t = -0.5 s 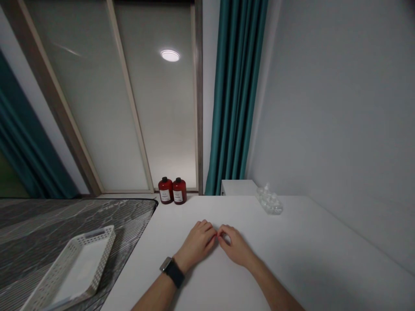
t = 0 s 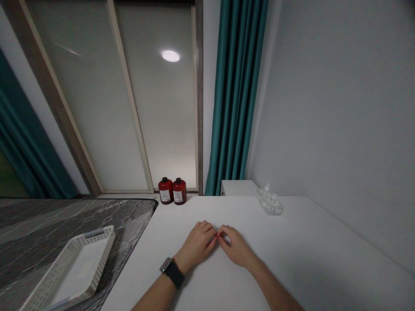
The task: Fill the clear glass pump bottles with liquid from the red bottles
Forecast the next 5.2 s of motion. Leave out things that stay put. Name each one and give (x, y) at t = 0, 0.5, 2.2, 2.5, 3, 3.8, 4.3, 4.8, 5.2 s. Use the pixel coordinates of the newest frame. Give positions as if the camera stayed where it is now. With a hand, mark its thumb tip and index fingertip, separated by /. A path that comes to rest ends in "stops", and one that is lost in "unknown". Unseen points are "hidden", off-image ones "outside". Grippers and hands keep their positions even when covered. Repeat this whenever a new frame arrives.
clear square glass bottle: (274, 207) (274, 207) (270, 211) (259, 221) (247, 230) (245, 228) (247, 225) (255, 216) (255, 216)
clear square glass bottle: (266, 198) (266, 198) (261, 199) (249, 207) (235, 213) (237, 212) (239, 211) (243, 206) (242, 206)
translucent white pump head: (276, 198) (276, 198) hidden hidden hidden (246, 217) (248, 216) (258, 210) (257, 209)
left hand: (215, 237)/(217, 240) (214, 237)/(216, 241) (219, 244)/(224, 248) (220, 243)/(225, 248) (219, 243)/(224, 246) (222, 226)/(228, 216) (234, 215)/(238, 204) (239, 210)/(243, 202) (234, 210)/(237, 201)
right hand: (220, 238)/(218, 240) (220, 237)/(219, 241) (256, 192)/(257, 187) (250, 200)/(246, 193) (237, 204)/(236, 194) (242, 227)/(244, 207) (244, 223)/(244, 210) (250, 214)/(256, 204) (248, 214)/(256, 201)

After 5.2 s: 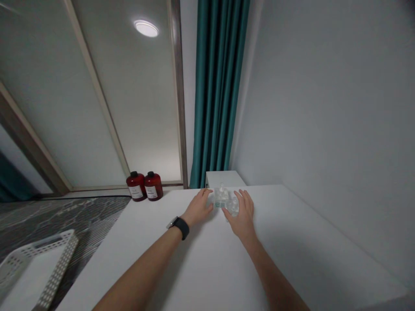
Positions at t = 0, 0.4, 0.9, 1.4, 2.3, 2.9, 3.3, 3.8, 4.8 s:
red bottle with white label: (154, 187) (154, 187) (154, 187) (152, 189) (160, 207) (179, 221) (185, 227) stops
black bottle cap: (150, 174) (150, 174) (150, 174) (151, 175) (162, 195) (187, 216) (199, 223) (200, 222) (199, 219)
left hand: (211, 203)/(215, 194) (174, 218)/(178, 218) (142, 214)/(145, 214) (135, 212)/(140, 212) (162, 217)/(145, 197) (180, 242)/(174, 211) (184, 249)/(181, 215) (184, 242)/(183, 216) (182, 242)/(182, 213)
right hand: (225, 206)/(233, 193) (199, 222)/(192, 217) (162, 214)/(155, 210) (149, 176)/(148, 172) (157, 197)/(159, 194) (184, 218)/(185, 214) (196, 222)/(195, 220) (197, 223)/(195, 221) (201, 227)/(198, 211)

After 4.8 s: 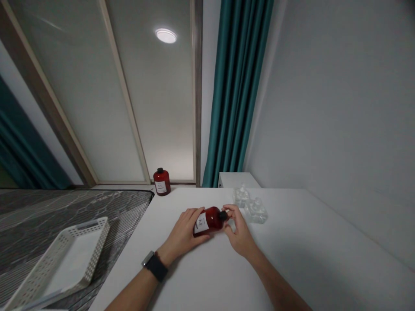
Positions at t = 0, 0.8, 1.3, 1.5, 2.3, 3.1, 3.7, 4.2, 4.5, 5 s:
red bottle with white label: (207, 221) (209, 223) (209, 222) (209, 220) (200, 216) (200, 217) (199, 216) (200, 217) (202, 218) (209, 220)
black bottle cap: (224, 216) (227, 219) (228, 216) (228, 215) (224, 220) (222, 217) (223, 208) stops
left hand: (206, 237)/(207, 209) (208, 238)/(208, 211) (207, 236)/(207, 210) (207, 236)/(206, 209) (205, 226)/(199, 207) (204, 227)/(199, 208) (204, 226)/(198, 205) (202, 226)/(198, 204) (204, 227)/(200, 205) (201, 221)/(202, 207)
right hand: (226, 224)/(223, 208) (223, 220)/(224, 211) (228, 221)/(224, 219) (227, 219)/(223, 213) (225, 223)/(220, 217) (226, 220)/(219, 219) (224, 219)/(215, 214) (218, 222)/(213, 215) (217, 224)/(212, 211) (219, 219)/(214, 206)

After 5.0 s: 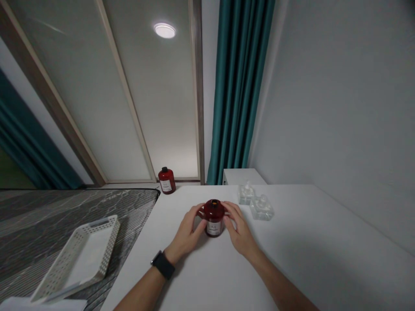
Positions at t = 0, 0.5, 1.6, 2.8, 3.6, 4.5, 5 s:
red bottle with white label: (214, 219) (216, 224) (211, 228) (214, 229) (211, 226) (211, 222) (211, 221)
left hand: (206, 219)/(207, 205) (206, 214)/(208, 204) (215, 235)/(210, 208) (216, 238)/(214, 210) (213, 233)/(208, 207) (210, 224)/(206, 203) (209, 227)/(205, 201)
right hand: (224, 217)/(219, 204) (227, 212)/(220, 202) (217, 230)/(219, 204) (220, 226)/(220, 209) (224, 222)/(217, 212) (243, 210)/(235, 206) (256, 201)/(260, 191)

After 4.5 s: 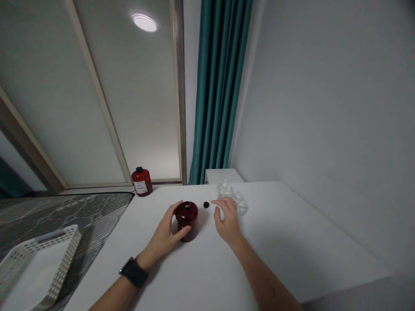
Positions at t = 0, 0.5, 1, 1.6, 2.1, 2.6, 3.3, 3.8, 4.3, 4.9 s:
red bottle with white label: (187, 221) (187, 220) (186, 217) (181, 214) (176, 209) stops
clear square glass bottle: (240, 206) (234, 204) (223, 211) (203, 228) (198, 233) (198, 236) (195, 239) (194, 241) (194, 242) (197, 240)
translucent white pump head: (239, 197) (237, 196) (225, 203) (202, 222) (197, 226) (198, 228) (195, 230) (193, 233) (192, 231) (196, 230)
left hand: (187, 223)/(183, 202) (185, 226)/(182, 201) (186, 223)/(181, 199) (183, 219)/(176, 197) (178, 213)/(168, 194) (190, 230)/(195, 222) (195, 233)/(198, 227) (196, 237)/(197, 234) (196, 235)/(196, 235) (195, 239)/(188, 237)
right hand: (219, 207)/(211, 203) (232, 198)/(236, 189) (221, 208)/(223, 195) (199, 232)/(198, 212) (196, 246)/(194, 213) (196, 249)/(195, 211) (199, 256)/(195, 224) (196, 259)/(196, 231) (195, 260)/(197, 233) (202, 259)/(197, 225)

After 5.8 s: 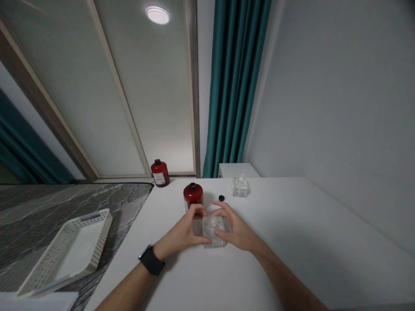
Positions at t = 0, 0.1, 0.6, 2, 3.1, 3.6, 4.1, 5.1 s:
translucent white pump head: (215, 222) (215, 221) (214, 221) (213, 220) (215, 221) (214, 220) (214, 219) (224, 207)
right hand: (214, 233)/(212, 204) (214, 231)/(211, 205) (213, 231)/(210, 205) (215, 227)/(211, 203) (217, 228)/(212, 203) (218, 227)/(212, 202) (216, 225)/(213, 202) (221, 212)/(217, 199)

